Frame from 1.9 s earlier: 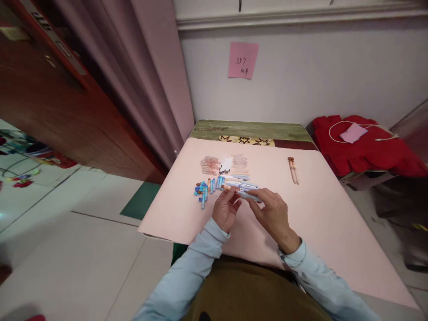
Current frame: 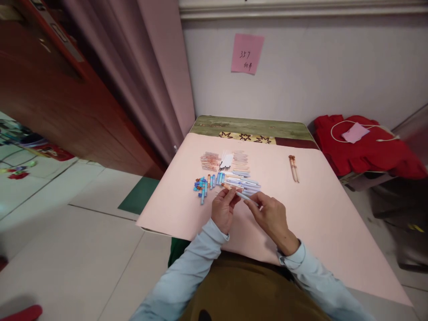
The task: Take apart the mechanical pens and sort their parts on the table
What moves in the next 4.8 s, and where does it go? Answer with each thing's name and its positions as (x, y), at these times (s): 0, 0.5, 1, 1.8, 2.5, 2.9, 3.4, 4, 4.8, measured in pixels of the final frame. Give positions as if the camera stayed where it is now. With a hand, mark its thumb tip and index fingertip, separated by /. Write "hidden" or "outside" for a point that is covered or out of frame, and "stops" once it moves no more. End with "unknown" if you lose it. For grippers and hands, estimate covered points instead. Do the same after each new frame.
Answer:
light blue mechanical pen with brown end: (239, 194) (239, 196) (239, 198) (238, 201) (240, 208) (241, 210) (242, 210) (245, 205) (246, 205)
left hand: (236, 188)/(235, 188) (237, 192)/(237, 193) (238, 193)/(240, 196) (239, 195)/(241, 199) (224, 198)/(224, 200) (222, 203)/(222, 209) (220, 205)/(219, 208) (197, 202)/(197, 197) (201, 208)/(196, 192)
right hand: (246, 200)/(251, 204) (245, 201)/(248, 202) (246, 200)/(244, 213) (242, 206)/(241, 212) (246, 211)/(246, 207) (247, 211)/(245, 206) (245, 213)/(245, 210) (248, 209)/(248, 206) (249, 208)/(248, 205)

